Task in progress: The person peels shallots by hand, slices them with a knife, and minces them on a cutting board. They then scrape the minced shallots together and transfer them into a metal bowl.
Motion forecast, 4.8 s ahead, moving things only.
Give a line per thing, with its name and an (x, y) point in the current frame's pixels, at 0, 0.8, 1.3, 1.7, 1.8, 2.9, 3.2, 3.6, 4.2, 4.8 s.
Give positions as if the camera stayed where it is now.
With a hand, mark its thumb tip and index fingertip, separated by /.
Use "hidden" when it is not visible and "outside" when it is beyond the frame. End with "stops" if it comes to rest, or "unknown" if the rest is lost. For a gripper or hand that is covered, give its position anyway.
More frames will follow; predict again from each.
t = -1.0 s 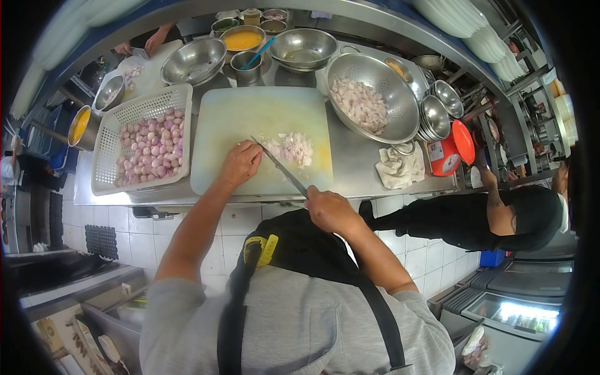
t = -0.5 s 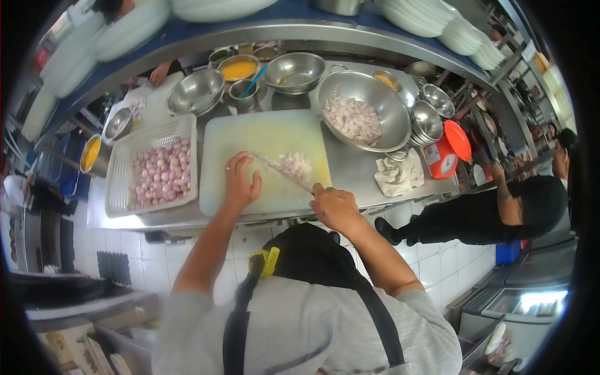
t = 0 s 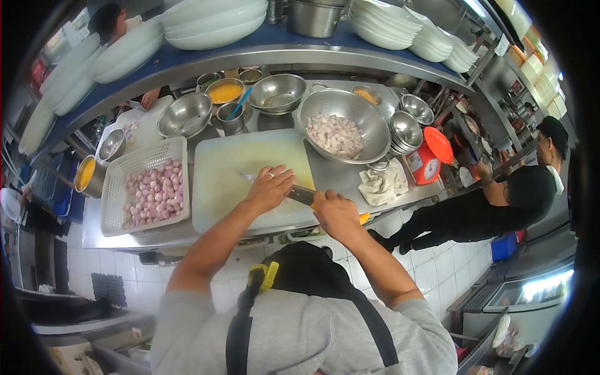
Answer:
chef's knife with orange handle: (301, 195) (338, 202) (298, 215) (306, 214) (300, 213) (366, 171) (378, 180) (322, 182) (305, 196) (289, 210)
pile of chopped shallots: (281, 185) (281, 185) (275, 189) (284, 189) (285, 191) (337, 131) hidden hidden hidden hidden
left hand: (288, 189)/(293, 177) (266, 184)/(258, 167) (272, 216)/(260, 176) (297, 197)/(282, 170) (297, 193)/(282, 171) (343, 112)/(342, 111) (319, 103)/(316, 100) (229, 162)/(227, 158) (225, 179)/(218, 171) (251, 182)/(241, 172)
right hand: (320, 212)/(321, 202) (355, 232)/(360, 220) (310, 224)/(312, 215) (315, 227)/(313, 229) (308, 226)/(307, 229) (370, 190)/(368, 190) (380, 207)/(378, 203) (332, 203)/(329, 193) (330, 186)/(331, 173) (301, 225)/(298, 223)

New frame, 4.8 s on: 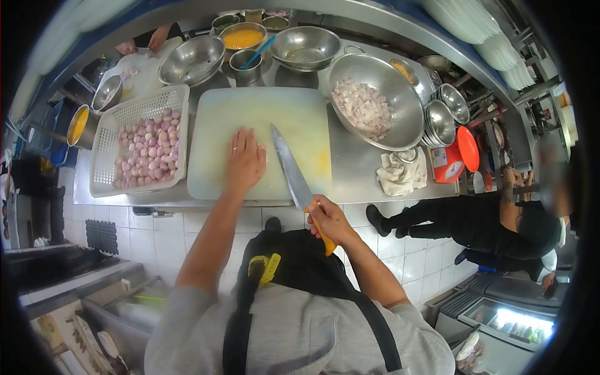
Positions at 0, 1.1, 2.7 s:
chef's knife with orange handle: (299, 187) (410, 170) (282, 152)
left hand: (259, 147)/(250, 132) (387, 79)/(382, 68) (159, 152)/(156, 144)
right hand: (310, 207)/(306, 202) (414, 194)/(411, 184) (315, 188)/(302, 157)

